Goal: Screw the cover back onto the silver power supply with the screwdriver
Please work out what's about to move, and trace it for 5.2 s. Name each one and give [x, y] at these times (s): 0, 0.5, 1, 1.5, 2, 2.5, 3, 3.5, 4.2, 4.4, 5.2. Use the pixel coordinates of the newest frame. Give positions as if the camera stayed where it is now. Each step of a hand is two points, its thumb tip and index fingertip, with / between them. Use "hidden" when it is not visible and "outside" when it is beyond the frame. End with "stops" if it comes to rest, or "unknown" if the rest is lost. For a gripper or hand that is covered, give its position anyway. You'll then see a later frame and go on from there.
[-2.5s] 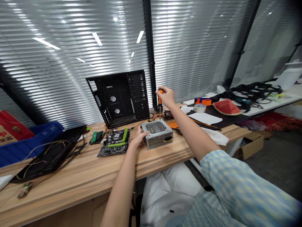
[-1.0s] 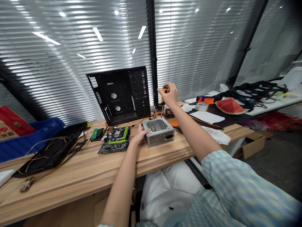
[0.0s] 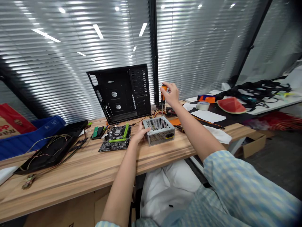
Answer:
right hand: [163, 88]/[162, 84] [163, 87]/[162, 85] [162, 87]/[163, 86] [159, 88]/[161, 86] [158, 88]/[162, 85] [158, 89]/[161, 87] [159, 89]/[163, 86] [161, 88]/[159, 85] [157, 87]/[156, 89] [156, 88]/[158, 87] [157, 91]/[164, 88]

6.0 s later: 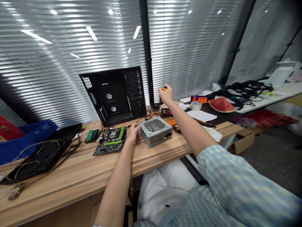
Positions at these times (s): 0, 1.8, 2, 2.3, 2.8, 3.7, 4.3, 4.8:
orange-handled screwdriver: [161, 100] [158, 101] [158, 100] [158, 100] [157, 100] [155, 103] [152, 107] [152, 108]

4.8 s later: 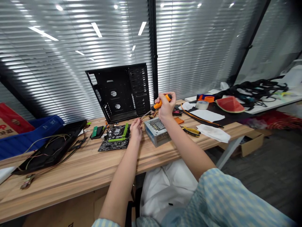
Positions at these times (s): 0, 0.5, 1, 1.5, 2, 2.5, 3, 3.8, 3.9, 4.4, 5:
orange-handled screwdriver: [158, 105] [158, 105] [159, 106] [161, 107] [160, 104] [155, 104] [153, 105] [148, 103] [147, 102] stops
right hand: [159, 93]/[166, 95] [160, 93]/[167, 95] [165, 91]/[170, 96] [167, 93]/[173, 97] [161, 91]/[167, 92] [153, 93]/[159, 93] [151, 94]/[157, 94] [142, 91]/[147, 90] [142, 90]/[145, 89] [141, 91]/[146, 89] [142, 87]/[142, 88]

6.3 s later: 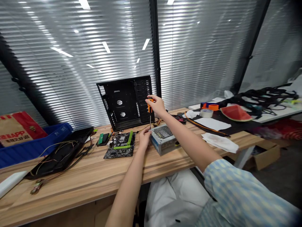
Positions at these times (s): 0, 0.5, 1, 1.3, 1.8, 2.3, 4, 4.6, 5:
right hand: [146, 100]/[147, 98] [147, 100]/[149, 99] [150, 98]/[148, 99] [147, 100]/[149, 101] [146, 100]/[149, 99] [149, 99]/[148, 98] [149, 100]/[155, 98] [149, 100]/[151, 99] [147, 100]/[150, 97]

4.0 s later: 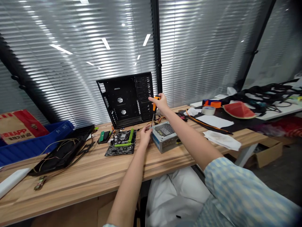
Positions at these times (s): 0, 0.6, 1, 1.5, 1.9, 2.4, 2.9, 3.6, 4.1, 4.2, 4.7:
orange-handled screwdriver: [154, 109] [151, 109] [152, 109] [151, 109] [147, 111] stops
right hand: [149, 98]/[156, 96] [149, 97]/[152, 97] [148, 97]/[151, 94] [144, 101]/[150, 97] [141, 99]/[142, 100] [144, 97]/[140, 96] [141, 100]/[144, 98] [144, 98]/[146, 97] [142, 99]/[143, 97] [142, 100]/[144, 98] [145, 98]/[141, 98]

